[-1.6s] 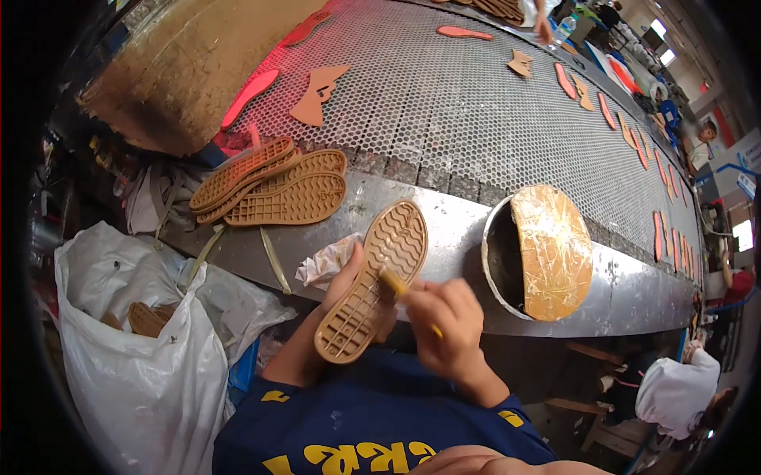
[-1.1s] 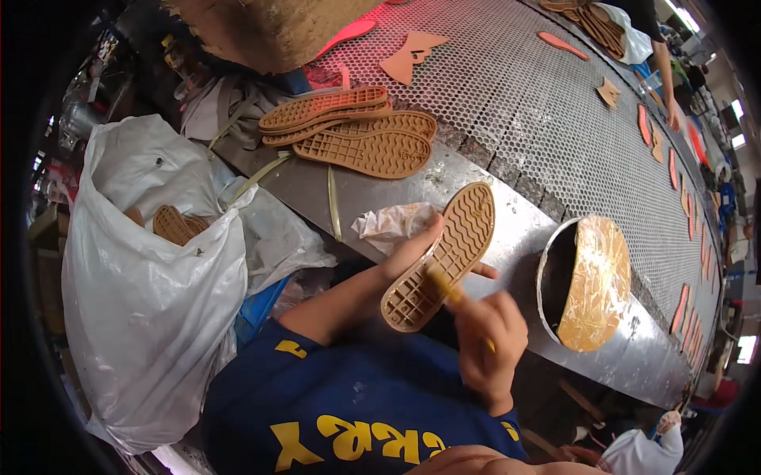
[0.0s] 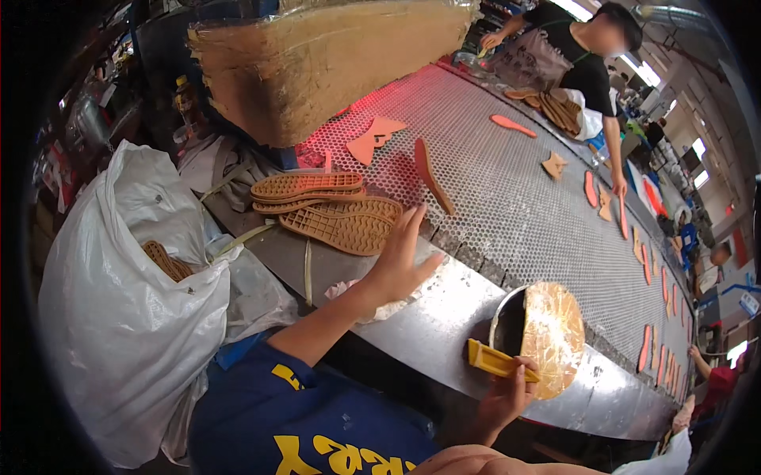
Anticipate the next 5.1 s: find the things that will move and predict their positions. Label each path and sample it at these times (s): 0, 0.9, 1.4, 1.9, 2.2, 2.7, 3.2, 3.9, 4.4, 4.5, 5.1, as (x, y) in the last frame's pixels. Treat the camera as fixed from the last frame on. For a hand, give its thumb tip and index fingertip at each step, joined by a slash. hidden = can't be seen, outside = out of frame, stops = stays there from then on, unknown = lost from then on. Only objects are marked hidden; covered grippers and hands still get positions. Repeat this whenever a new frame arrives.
yellow glue brush: (499, 362) (532, 355) (508, 348) (539, 353) (536, 340) (512, 330) (504, 332) (476, 338) (445, 361) (441, 364) (443, 391)
brown rubber shoe sole: (433, 178) (391, 166) stops
brown rubber shoe sole: (307, 184) (349, 250) (428, 313) (442, 257) (454, 332) (458, 344) (462, 347) (454, 340) (452, 329) (452, 328) (463, 326)
left hand: (439, 248)/(419, 202) (378, 276)/(362, 210) (434, 309)/(420, 288) (437, 301)/(444, 280) (430, 327)/(451, 338) (437, 339)/(459, 349) (440, 349)/(458, 351) (430, 330)/(457, 339) (426, 317)/(454, 331) (427, 315)/(457, 327) (438, 308)/(468, 331)
right hand: (525, 367)/(522, 360) (537, 362)/(542, 356) (514, 355)/(518, 348) (559, 367)/(562, 359) (557, 369)/(552, 356) (512, 357)/(516, 347) (501, 361)/(507, 354) (481, 366)/(485, 358) (445, 388)/(454, 381) (437, 391)/(449, 384) (449, 417)/(456, 407)

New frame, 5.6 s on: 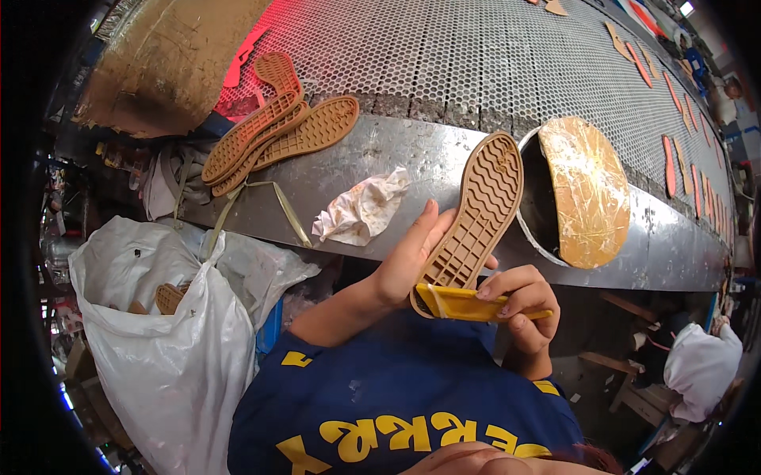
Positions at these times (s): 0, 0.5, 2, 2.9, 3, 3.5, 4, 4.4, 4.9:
yellow glue brush: (464, 304) (470, 294) (550, 214) (443, 247) (463, 235) (442, 241) (485, 222) (487, 218) (491, 218)
brown rubber shoe sole: (472, 226) (475, 233) (396, 239) (393, 246) (392, 243) (396, 245) (394, 248) (386, 250) (384, 252)
left hand: (428, 197)/(487, 215) (432, 195)/(491, 220) (442, 253)/(422, 199) (445, 261)/(422, 202) (445, 254)/(423, 200) (448, 255)/(427, 198) (444, 255)/(424, 196) (441, 255)/(424, 195) (441, 255)/(450, 208)
right hand: (514, 319)/(503, 313) (521, 277)/(514, 272) (578, 234)/(577, 223) (440, 294)/(460, 268) (460, 277)/(479, 256) (432, 293)/(456, 267) (480, 260)/(500, 244) (480, 255)/(499, 243) (489, 254)/(504, 247)

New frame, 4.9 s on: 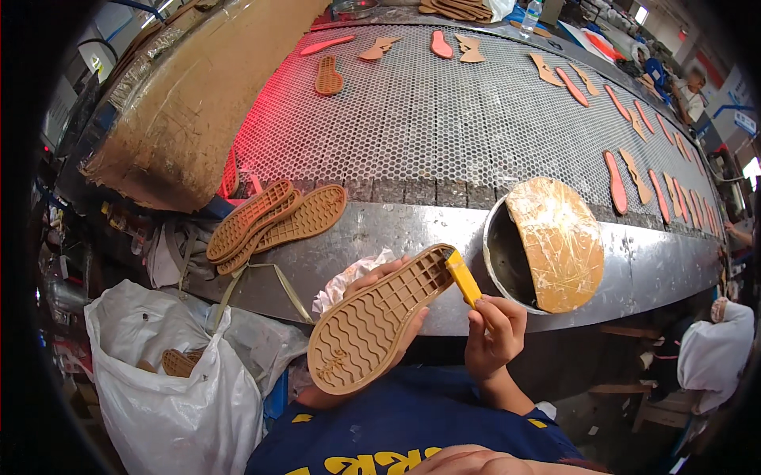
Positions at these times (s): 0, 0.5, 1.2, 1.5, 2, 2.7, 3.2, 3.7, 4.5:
yellow glue brush: (465, 280) (511, 265) (505, 279) (452, 292) (419, 306) (399, 341) (399, 344) (406, 346) (386, 349)
brown rubber shoe sole: (378, 318) (377, 317) (380, 306) (385, 317) (379, 319) (404, 317) (414, 322) (413, 320) (401, 324)
left hand: (426, 316)/(429, 277) (417, 314)/(414, 269) (414, 341)/(394, 268) (424, 352)/(432, 286) (412, 336)/(396, 272) (417, 339)/(398, 280) (414, 355)/(418, 281) (428, 363)/(423, 280) (403, 375)/(412, 278)
right hand: (468, 310)/(480, 302) (518, 290)/(528, 285) (547, 303)/(532, 289) (466, 345)/(475, 320) (432, 366)/(443, 332) (423, 411)/(429, 371) (438, 405)/(441, 372) (468, 397)/(466, 356) (428, 388)/(440, 383)

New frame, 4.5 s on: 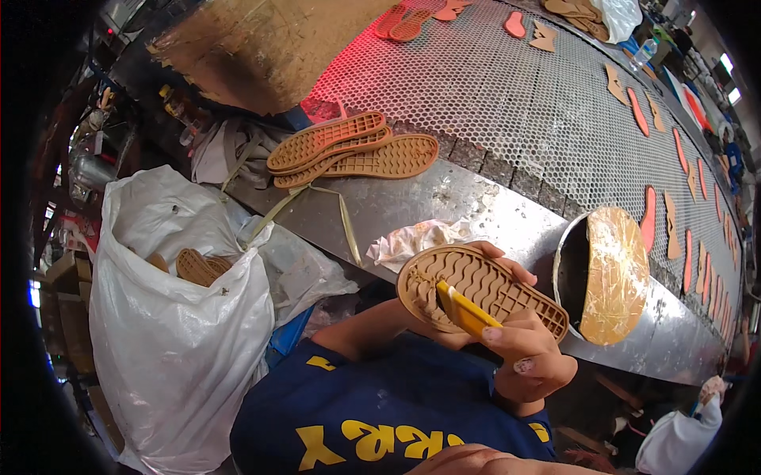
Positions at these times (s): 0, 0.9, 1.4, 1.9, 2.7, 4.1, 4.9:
yellow glue brush: (470, 315) (445, 302) (446, 314) (463, 301) (569, 336) (603, 305) (577, 305)
brown rubber shoe sole: (479, 293) (481, 288) (478, 294) (477, 294) (488, 233) (473, 63) (473, 63)
brown rubber shoe sole: (325, 140) (325, 140) (325, 140) (325, 140) (325, 140) (327, 161) (386, 199)
brown rubber shoe sole: (332, 154) (332, 154) (332, 154) (332, 154) (332, 154) (327, 181) (360, 205)
left hand: (461, 344)/(503, 252) (478, 323)/(477, 235) (483, 325)/(482, 252) (469, 329)/(471, 246) (513, 236)/(525, 194) (398, 177)/(382, 146) (426, 236)/(444, 206)
right hand: (498, 363)/(512, 361) (462, 367)/(472, 363) (482, 360)/(491, 355) (480, 349)/(486, 347) (613, 368)/(609, 346) (618, 324)/(620, 307) (588, 312)/(588, 304)

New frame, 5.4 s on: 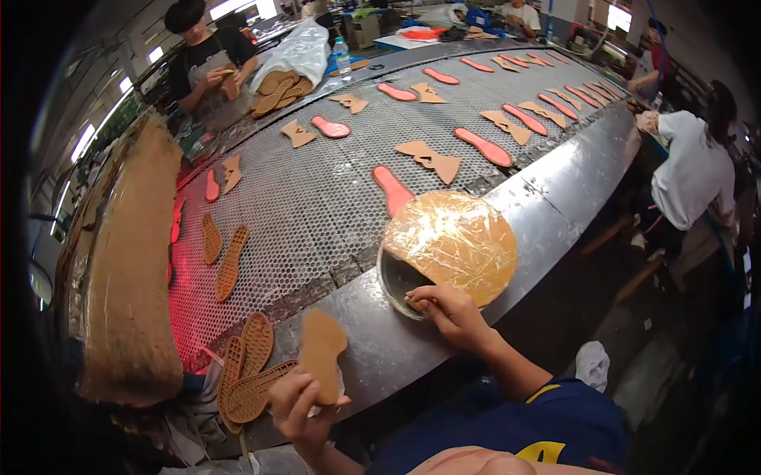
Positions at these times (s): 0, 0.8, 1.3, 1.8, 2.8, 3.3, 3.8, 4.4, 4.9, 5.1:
yellow glue brush: (419, 302) (429, 295) (454, 303) (409, 300) (389, 353) (383, 381) (388, 395) (384, 391) stops
brown rubber shoe sole: (321, 356) (322, 314) (359, 334) (394, 342) (379, 340) (358, 335) (356, 340) (365, 346) stops
left hand: (348, 397)/(322, 389) (311, 414)/(300, 367) (368, 413)/(359, 356) (369, 404)/(386, 362) (361, 397)/(373, 356) (340, 381)/(358, 348) (331, 380)/(359, 346) (326, 373)/(365, 346) stops
right hand: (424, 303)/(417, 297) (449, 282)/(436, 283) (519, 292)/(496, 292) (451, 353)/(446, 322) (439, 362)/(427, 356) (422, 387)/(414, 383) (437, 403)/(423, 395) (432, 374)/(420, 379) (425, 355)/(415, 359) (423, 349)/(418, 352)

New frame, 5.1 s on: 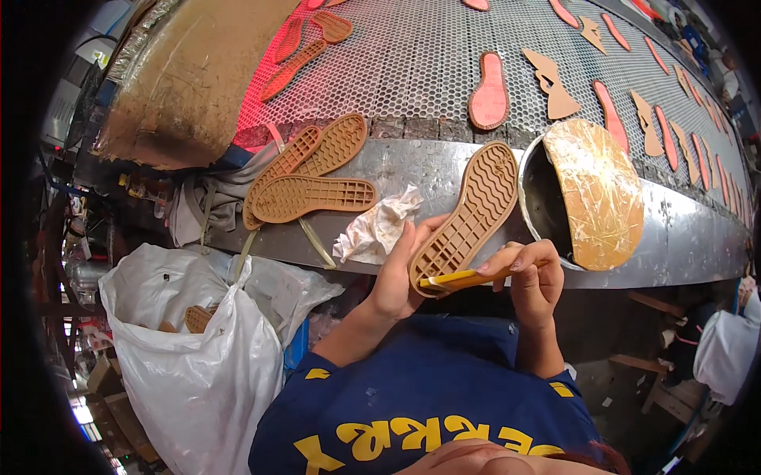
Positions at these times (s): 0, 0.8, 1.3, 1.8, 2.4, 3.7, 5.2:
yellow glue brush: (461, 279) (544, 211) (555, 208) (486, 251) (471, 246) (477, 238) (414, 291)
brown rubber shoe sole: (468, 218) (396, 173) (366, 221) (359, 267) (378, 284) (373, 274) (434, 274)
left hand: (405, 218)/(455, 217) (426, 266)/(405, 195) (441, 270)/(422, 201) (446, 274)/(389, 209) (458, 280)/(432, 225) (448, 266)/(439, 218) (430, 279)/(470, 250)
right hand: (528, 267)/(517, 264) (550, 222)/(547, 210) (599, 224)/(585, 215) (521, 316)/(510, 284) (488, 318)/(483, 281) (498, 280)/(498, 263) (430, 394)/(431, 339)

